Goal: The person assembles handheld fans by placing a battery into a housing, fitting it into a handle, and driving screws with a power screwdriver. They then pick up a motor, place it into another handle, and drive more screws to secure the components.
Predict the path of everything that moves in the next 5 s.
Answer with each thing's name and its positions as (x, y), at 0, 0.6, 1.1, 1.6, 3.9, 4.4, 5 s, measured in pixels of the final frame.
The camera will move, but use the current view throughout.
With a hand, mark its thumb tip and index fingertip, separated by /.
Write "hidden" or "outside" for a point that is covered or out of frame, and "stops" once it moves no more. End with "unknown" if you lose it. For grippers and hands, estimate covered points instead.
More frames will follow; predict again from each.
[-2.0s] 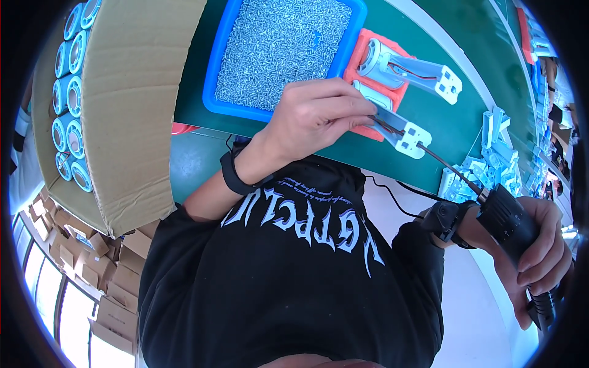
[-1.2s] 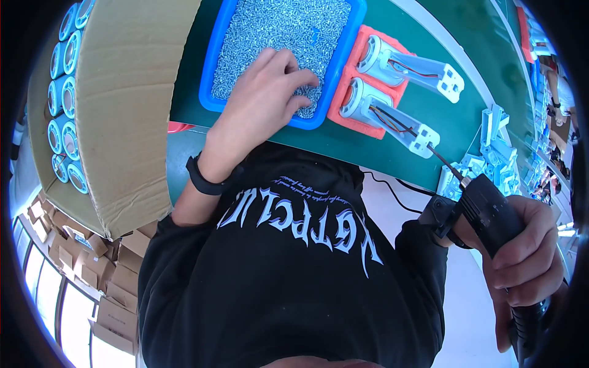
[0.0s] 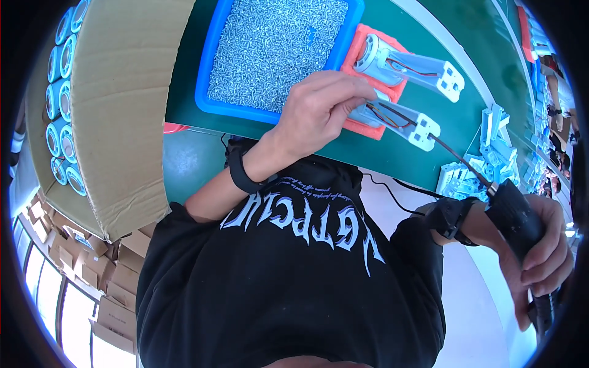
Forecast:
black power screwdriver: (518, 225) (513, 227) (490, 222) (484, 224) (554, 184) (557, 183) (525, 169)
left hand: (359, 101)/(369, 97) (369, 119)/(378, 117) (303, 93)/(308, 86) (331, 96)/(334, 92) (396, 75)/(409, 71) (400, 74)/(413, 74) (306, 82)/(306, 76)
right hand: (527, 319)/(540, 283) (523, 322)/(540, 288) (489, 317)/(507, 292) (493, 317)/(504, 302) unknown

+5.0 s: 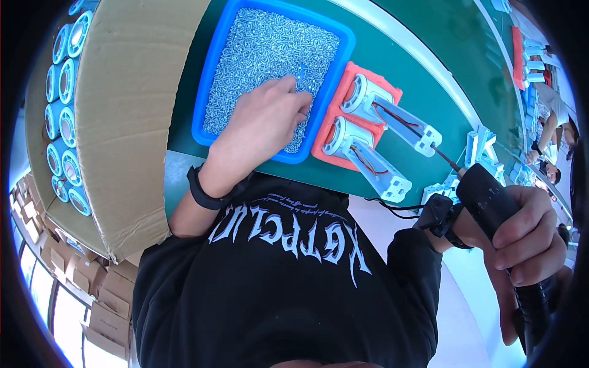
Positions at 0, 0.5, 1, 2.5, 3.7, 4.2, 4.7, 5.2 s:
black power screwdriver: (494, 213) (492, 204) (492, 203) (519, 215) (502, 191) (508, 186) (517, 203) (503, 199)
left hand: (298, 114)/(298, 108) (375, 103)/(382, 95) (369, 103)/(378, 96) (374, 112)/(387, 109) (354, 93)/(360, 87) (368, 97)/(378, 89) (374, 111)/(384, 107) (370, 121)/(384, 96)
right hand: (477, 276)/(520, 277) (474, 264)/(518, 268) (499, 311)/(519, 264) (536, 311)/(550, 278) (509, 320)/(548, 277) (526, 306)/(559, 258) (537, 304)/(549, 259) (511, 299)/(534, 261)

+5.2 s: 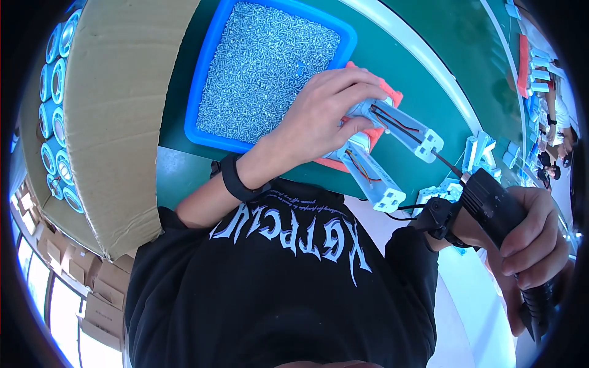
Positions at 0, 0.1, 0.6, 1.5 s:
right hand: (497, 316)/(523, 282) (491, 308)/(521, 284) (499, 309)/(520, 297) (497, 306)/(534, 303)

